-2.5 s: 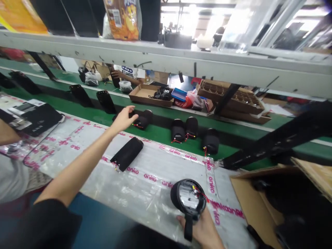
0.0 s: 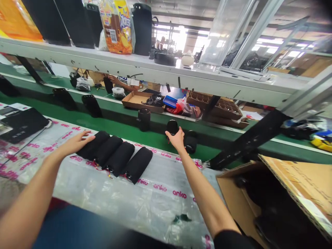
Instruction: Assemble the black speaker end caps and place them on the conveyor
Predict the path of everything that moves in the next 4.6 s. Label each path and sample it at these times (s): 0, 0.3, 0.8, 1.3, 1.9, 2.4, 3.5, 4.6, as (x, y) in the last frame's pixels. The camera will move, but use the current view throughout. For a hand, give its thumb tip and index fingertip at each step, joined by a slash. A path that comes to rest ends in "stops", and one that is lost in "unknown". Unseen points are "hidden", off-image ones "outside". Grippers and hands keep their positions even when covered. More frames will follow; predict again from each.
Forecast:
black fabric-covered speaker body: (173, 129) (171, 129) (188, 181) (191, 188) (192, 186) (192, 185) (195, 186) (188, 178)
round black end cap with strap: hidden hidden hidden (260, 248) (260, 248) hidden (263, 246) (202, 195)
right hand: (167, 134)/(178, 128) (171, 133)/(179, 128) (195, 197)/(200, 170) (191, 195)/(198, 180) (209, 185)/(204, 179) (199, 181)/(201, 177) (243, 213)/(250, 228) (204, 209)/(208, 185)

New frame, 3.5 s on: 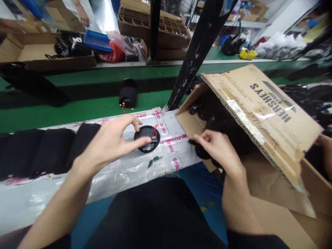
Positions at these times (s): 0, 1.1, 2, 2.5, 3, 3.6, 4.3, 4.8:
black fabric-covered speaker body: (147, 138) (138, 135) (137, 139) (136, 139) (136, 141) (133, 141) (138, 140) (137, 140)
round black end cap with strap: (203, 149) (162, 139) (155, 128) (150, 131) (149, 131) (146, 132) (150, 130) (150, 132)
left hand: (149, 138)/(141, 129) (148, 131)/(145, 133) (146, 131)/(145, 131) (145, 130)/(141, 131) (142, 134)/(143, 133) (133, 139)/(128, 140) (141, 135)/(145, 131) (143, 135)/(145, 135)
right hand: (191, 135)/(196, 141) (167, 147)/(166, 128) (160, 130)/(151, 116) (151, 136)/(149, 116) (152, 136)/(147, 117) (145, 140)/(143, 117) (148, 137)/(147, 114) (147, 140)/(145, 114)

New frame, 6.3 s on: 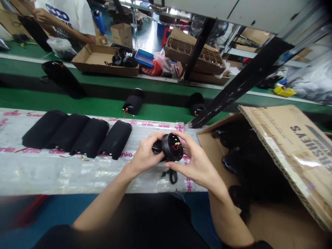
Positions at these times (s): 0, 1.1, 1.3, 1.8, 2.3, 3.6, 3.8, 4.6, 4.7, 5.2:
black fabric-covered speaker body: (159, 148) (165, 146) (165, 147) (165, 149) (165, 150) (153, 89) stops
black fabric-covered speaker body: (133, 102) (133, 102) (133, 102) (133, 102) (133, 102) (160, 150) (165, 150) (164, 149) (163, 150) (170, 148)
round black end cap with strap: (172, 147) (166, 143) (165, 144) (166, 147) (165, 147) (153, 78) stops
left hand: (165, 149)/(165, 141) (155, 141)/(162, 135) (155, 143)/(160, 137) (154, 143)/(157, 140) (154, 140)/(162, 133) (157, 164)/(160, 133) (161, 163)/(155, 138) (162, 154)/(158, 136) (161, 153)/(158, 136) (180, 150)/(173, 143)
right hand: (163, 164)/(169, 133) (173, 147)/(176, 139) (173, 147)/(175, 141) (173, 148)/(173, 142) (177, 157)/(176, 142) (171, 138)/(164, 122) (177, 164)/(172, 137) (172, 158)/(175, 142) (192, 160)/(191, 151) (206, 164)/(205, 156)

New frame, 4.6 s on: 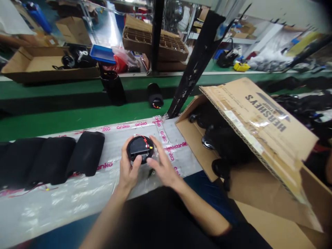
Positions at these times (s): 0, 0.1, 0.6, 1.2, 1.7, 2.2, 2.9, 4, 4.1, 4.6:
round black end cap with strap: hidden hidden (185, 140) (163, 145) (168, 141) (158, 132) (163, 139) (156, 141) (157, 141) (149, 147)
left hand: (139, 155)/(131, 138) (137, 155)/(130, 139) (156, 146)/(148, 141) (149, 147)/(144, 148) (151, 146)/(149, 143) (155, 143)/(147, 141) (150, 142)/(149, 141) (150, 149)/(147, 146) (149, 147)/(147, 147) (144, 148)/(144, 147)
right hand: (151, 156)/(151, 139) (172, 152)/(170, 143) (188, 151)/(186, 143) (161, 150)/(165, 141) (173, 131)/(166, 132) (165, 128)/(155, 122) (171, 134)/(160, 130) (159, 150)/(154, 133) (158, 153)/(154, 134) (143, 159)/(142, 131)

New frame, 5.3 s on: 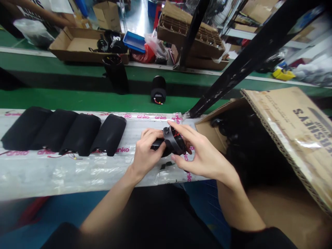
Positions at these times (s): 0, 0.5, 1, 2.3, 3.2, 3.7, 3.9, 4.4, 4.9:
black fabric-covered speaker body: (159, 146) (157, 144) (163, 145) (162, 146) (162, 145) (161, 145) (161, 146) (171, 85) (157, 75)
black fabric-covered speaker body: (158, 90) (158, 90) (158, 90) (158, 90) (158, 90) (158, 90) (158, 90) (132, 74) (157, 139)
round black end cap with strap: (174, 140) (169, 142) (164, 143) (162, 143) (162, 143) (161, 143) (161, 144) (174, 76) (158, 61)
left hand: (163, 141)/(166, 141) (166, 146)/(167, 135) (153, 137)/(160, 130) (152, 137)/(163, 131) (152, 137)/(162, 132) (151, 123)/(161, 118) (145, 87)/(142, 82) (137, 79)/(123, 63) (158, 154)/(158, 122)
right hand: (173, 156)/(165, 121) (165, 158)/(168, 122) (162, 157)/(173, 124) (173, 143)/(171, 131) (173, 140)/(172, 133) (178, 149)/(175, 131) (161, 164)/(169, 134) (159, 99)/(172, 88) (157, 93)/(164, 85)

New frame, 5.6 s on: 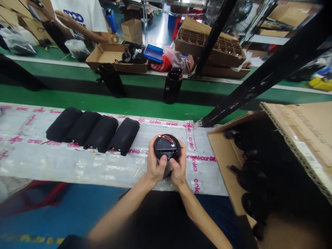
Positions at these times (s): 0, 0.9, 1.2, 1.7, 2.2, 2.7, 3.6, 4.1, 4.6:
round black end cap with strap: hidden hidden hidden hidden (265, 187) (265, 187) (227, 161) (185, 153) (195, 140)
left hand: (165, 155)/(158, 137) (160, 134)/(167, 132) (163, 142)/(163, 131) (171, 132)/(170, 138) (172, 137)/(165, 139) (168, 136)/(163, 141) (178, 141)/(173, 142) (177, 139)/(170, 139) (176, 138)/(174, 139)
right hand: (169, 157)/(174, 140) (173, 153)/(177, 135) (171, 142)/(171, 139) (174, 143)/(173, 145) (175, 145)/(172, 146) (174, 145)/(173, 145) (225, 154)/(225, 155) (196, 161)/(197, 150) (200, 137)/(188, 133)

